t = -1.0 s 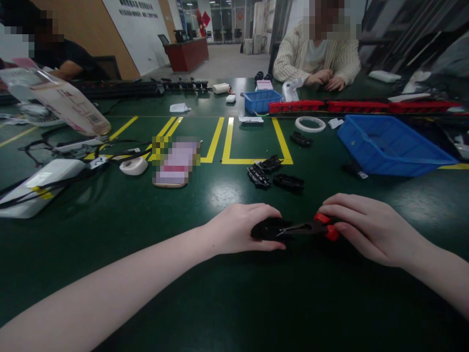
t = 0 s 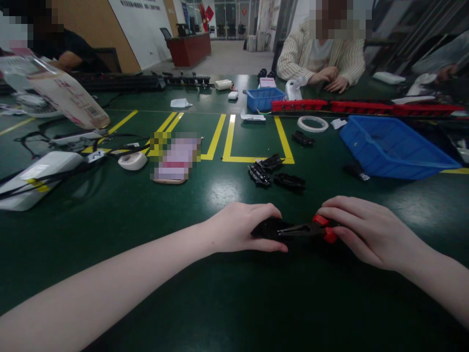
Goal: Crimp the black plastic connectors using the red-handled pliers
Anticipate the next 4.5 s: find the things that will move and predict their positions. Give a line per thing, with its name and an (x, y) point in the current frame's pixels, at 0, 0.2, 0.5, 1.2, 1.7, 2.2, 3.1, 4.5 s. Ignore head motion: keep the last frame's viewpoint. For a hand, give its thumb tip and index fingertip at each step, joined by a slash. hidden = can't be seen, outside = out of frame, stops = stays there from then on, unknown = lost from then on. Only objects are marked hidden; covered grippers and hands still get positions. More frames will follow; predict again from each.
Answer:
red-handled pliers: (320, 229) (317, 229) (317, 226) (324, 220) (316, 216) (317, 213) (316, 213) (309, 218)
black plastic connector: (269, 229) (272, 228) (271, 226) (269, 223) (269, 221) (275, 222) (271, 217) (271, 217)
left hand: (284, 254)/(279, 225) (285, 251)/(278, 223) (284, 247)/(277, 222) (284, 242)/(276, 218) (279, 238)/(279, 210) (275, 231)/(277, 221) (274, 229)/(281, 203) (282, 231)/(275, 210)
right hand: (335, 227)/(316, 219) (326, 233)/(314, 220) (323, 231)/(313, 221) (323, 237)/(320, 208) (315, 222)/(305, 199) (309, 223)/(308, 204) (312, 224)/(310, 200) (312, 210)/(308, 213)

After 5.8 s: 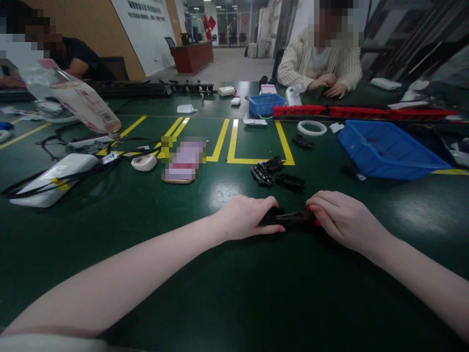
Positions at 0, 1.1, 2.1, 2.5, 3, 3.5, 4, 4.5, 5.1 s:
red-handled pliers: (309, 215) (306, 218) (306, 216) (306, 217) (306, 221) (302, 224) (307, 222) (309, 223) (306, 212)
black plastic connector: (271, 218) (271, 221) (272, 218) (272, 219) (271, 224) (271, 226) (273, 225) (272, 226) (270, 232)
left hand: (283, 231)/(274, 210) (282, 235)/(271, 213) (285, 236)/(276, 207) (287, 234)/(275, 209) (284, 236)/(266, 218) (284, 238)/(264, 222) (284, 240)/(266, 218) (285, 240)/(264, 220) (282, 257)/(265, 206)
right hand: (312, 207)/(307, 211) (310, 210)/(306, 213) (313, 209)/(308, 213) (314, 210)/(310, 215) (312, 214)/(312, 219) (309, 216)/(309, 217) (317, 213)/(311, 215) (315, 213)/(311, 219) (322, 208)/(313, 210)

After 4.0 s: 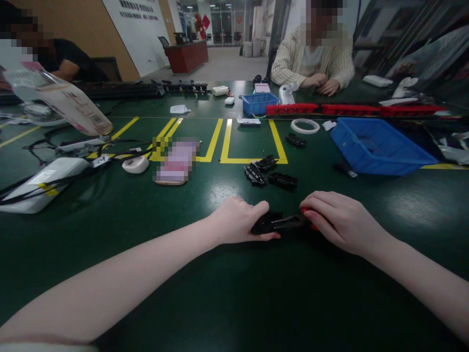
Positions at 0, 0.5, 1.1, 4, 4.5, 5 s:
red-handled pliers: (303, 220) (304, 220) (302, 210) (301, 201) (301, 198) (312, 199)
left hand: (277, 239)/(259, 218) (277, 239)/(257, 219) (274, 256)/(258, 206) unknown

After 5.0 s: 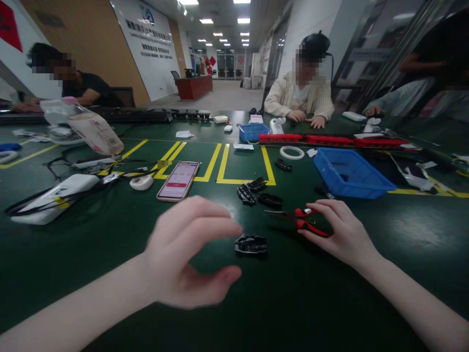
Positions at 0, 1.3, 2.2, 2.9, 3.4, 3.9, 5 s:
red-handled pliers: (300, 218) (298, 246) (296, 244) (290, 244) (296, 244) (292, 245) (291, 243)
black plastic connector: (251, 245) (243, 239) (244, 239) (241, 243) stops
left hand: (239, 263)/(243, 226) (244, 249)/(247, 232) (244, 248)/(249, 229) (245, 257)/(246, 236) (250, 260)/(236, 243) stops
right hand: (302, 229)/(305, 207) (292, 251)/(289, 224) (289, 251)/(286, 228) (291, 238)/(283, 230) (294, 240)/(287, 230) (292, 240)/(282, 231) (298, 234)/(284, 231)

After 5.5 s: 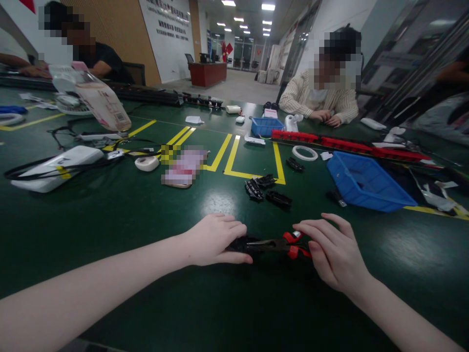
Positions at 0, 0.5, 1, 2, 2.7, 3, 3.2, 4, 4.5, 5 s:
right hand: (310, 241)/(295, 229) (305, 240)/(290, 235) (309, 239)/(295, 229) (310, 236)/(296, 232) (308, 241)/(294, 233) (310, 243)/(295, 236) (309, 244)/(296, 236) (294, 263)/(291, 237) (299, 256)/(284, 234) (300, 253)/(287, 235)

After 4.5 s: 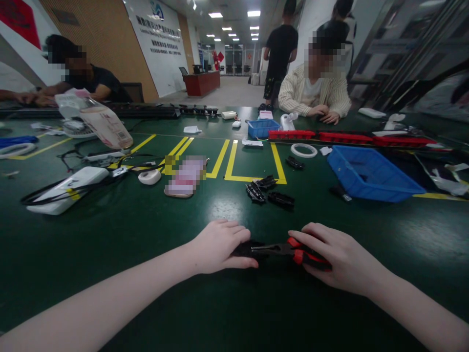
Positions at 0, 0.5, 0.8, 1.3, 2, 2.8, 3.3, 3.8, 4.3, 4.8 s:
right hand: (308, 257)/(290, 235) (308, 253)/(293, 236) (306, 256)/(291, 238) (308, 253)/(293, 236) (307, 254)/(292, 236) (309, 257)/(291, 239) (310, 250)/(294, 231) (305, 255)/(289, 235) (304, 257)/(290, 239) (297, 265)/(289, 239)

